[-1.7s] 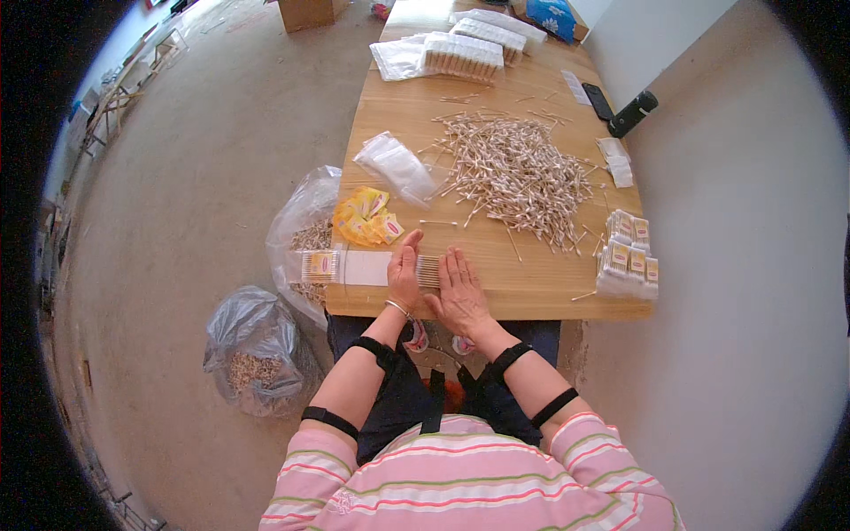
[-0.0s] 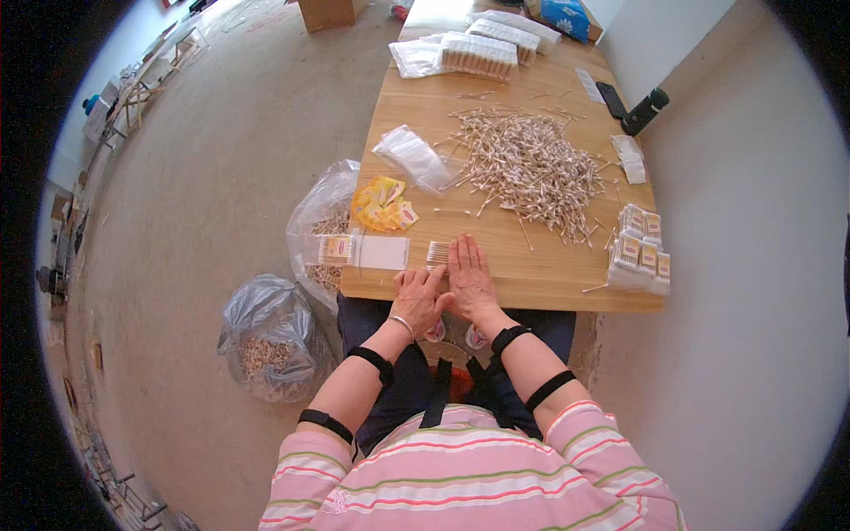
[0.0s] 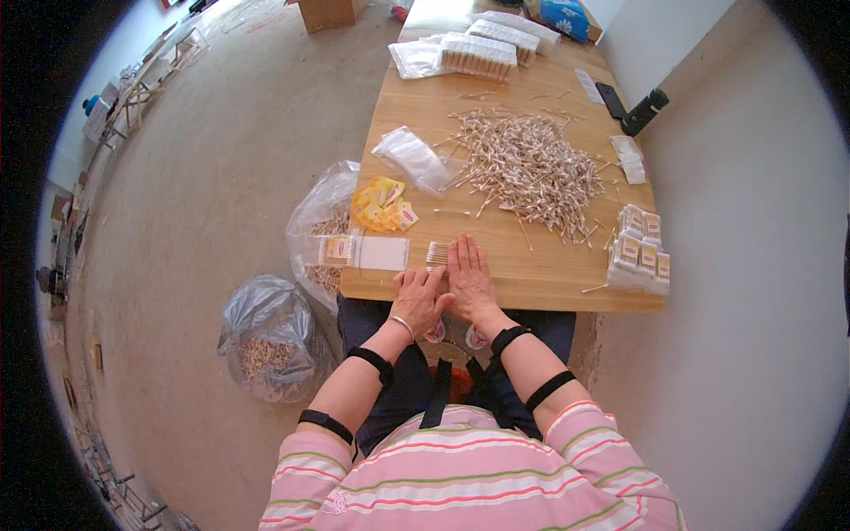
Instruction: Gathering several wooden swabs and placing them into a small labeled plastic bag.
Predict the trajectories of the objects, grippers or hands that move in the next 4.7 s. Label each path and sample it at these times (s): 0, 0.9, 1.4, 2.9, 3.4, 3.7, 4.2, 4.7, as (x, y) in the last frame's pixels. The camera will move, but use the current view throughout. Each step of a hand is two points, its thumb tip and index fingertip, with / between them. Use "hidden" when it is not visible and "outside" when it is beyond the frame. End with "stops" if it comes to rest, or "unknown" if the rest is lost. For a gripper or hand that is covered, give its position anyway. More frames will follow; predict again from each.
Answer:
left hand: (450, 296)/(442, 265) (451, 285)/(441, 254) (451, 283)/(442, 255) (442, 273)/(440, 246) (439, 276)/(438, 248) (437, 275)/(435, 242) (438, 274)/(434, 250) (424, 255)/(420, 235)

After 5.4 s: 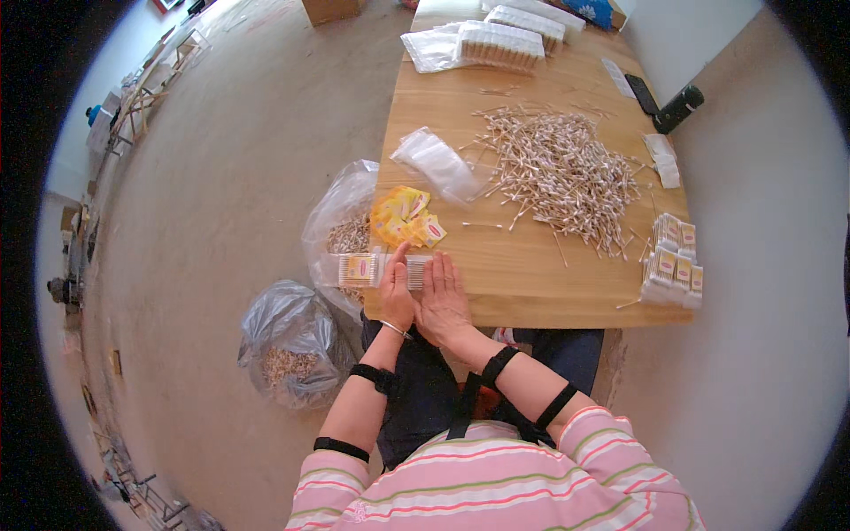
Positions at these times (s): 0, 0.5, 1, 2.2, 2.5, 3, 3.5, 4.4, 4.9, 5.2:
bunch of wooden cotton swabs: (418, 272) (419, 271) (415, 270) (391, 270) (388, 269) (373, 265) hidden hidden hidden hidden
left hand: (398, 261)/(404, 244) (396, 260)/(405, 244) (399, 259)/(404, 245) (354, 251)/(366, 246) (342, 246)/(355, 237) (352, 248)/(366, 236) (354, 254)/(344, 242) (487, 280)/(486, 275) stops
right hand: (412, 299)/(431, 260) (413, 300)/(432, 259) (408, 298)/(426, 259) (374, 295)/(394, 254) (393, 267)/(401, 236) (368, 264)/(373, 240) (447, 239)/(450, 217) (578, 246)/(593, 232) (510, 277)/(514, 264) (533, 257)/(536, 248)

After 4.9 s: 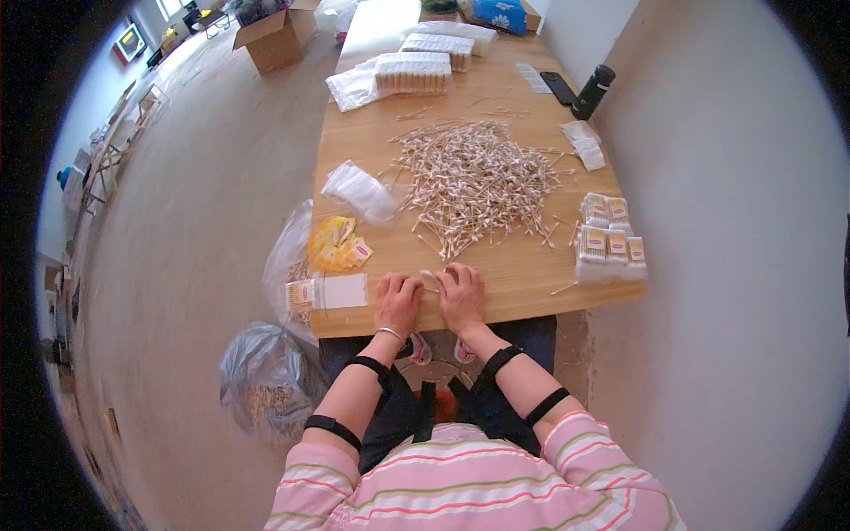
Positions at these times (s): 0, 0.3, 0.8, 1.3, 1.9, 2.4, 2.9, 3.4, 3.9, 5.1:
left hand: (420, 290)/(418, 284) (422, 290)/(418, 284) (423, 290)/(421, 284) (419, 293)/(417, 282) (422, 289)/(417, 269) (425, 288)/(424, 280) (422, 287)/(418, 266) (423, 286)/(423, 272) (423, 289)/(420, 269) (415, 290)/(409, 264)
right hand: (443, 285)/(444, 272) (462, 262)/(462, 253) (444, 267)/(441, 254) (402, 259)/(412, 236) (433, 276)/(431, 272) (455, 256)/(462, 245) (432, 278)/(429, 270) (459, 279)/(457, 273) (457, 272)/(456, 268) (437, 280)/(435, 262)

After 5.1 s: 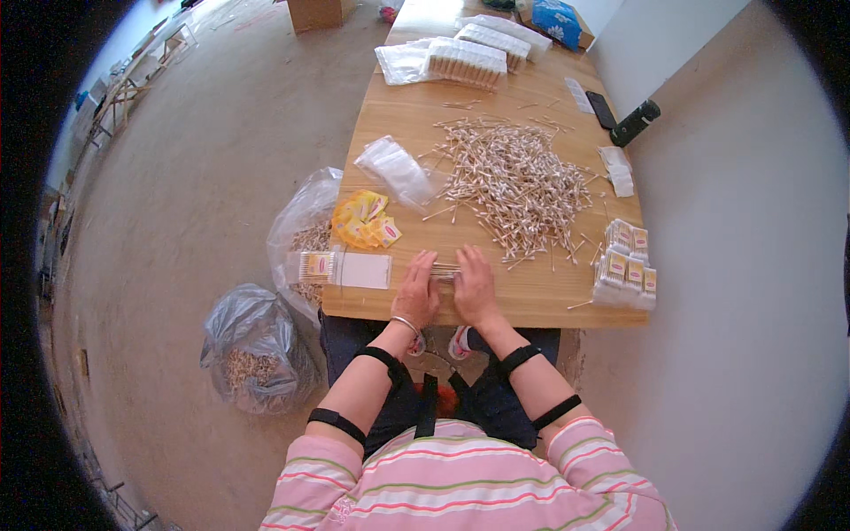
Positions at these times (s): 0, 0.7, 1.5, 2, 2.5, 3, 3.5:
left hand: (433, 280)/(433, 254) (413, 270)/(415, 246) (410, 266)/(411, 247) (418, 263)/(420, 243) stops
right hand: (457, 274)/(458, 256) (429, 298)/(440, 257) (424, 306)/(442, 265) (449, 275)/(473, 243) (456, 264)/(468, 239) (443, 220)/(456, 202) (463, 232)/(462, 224)

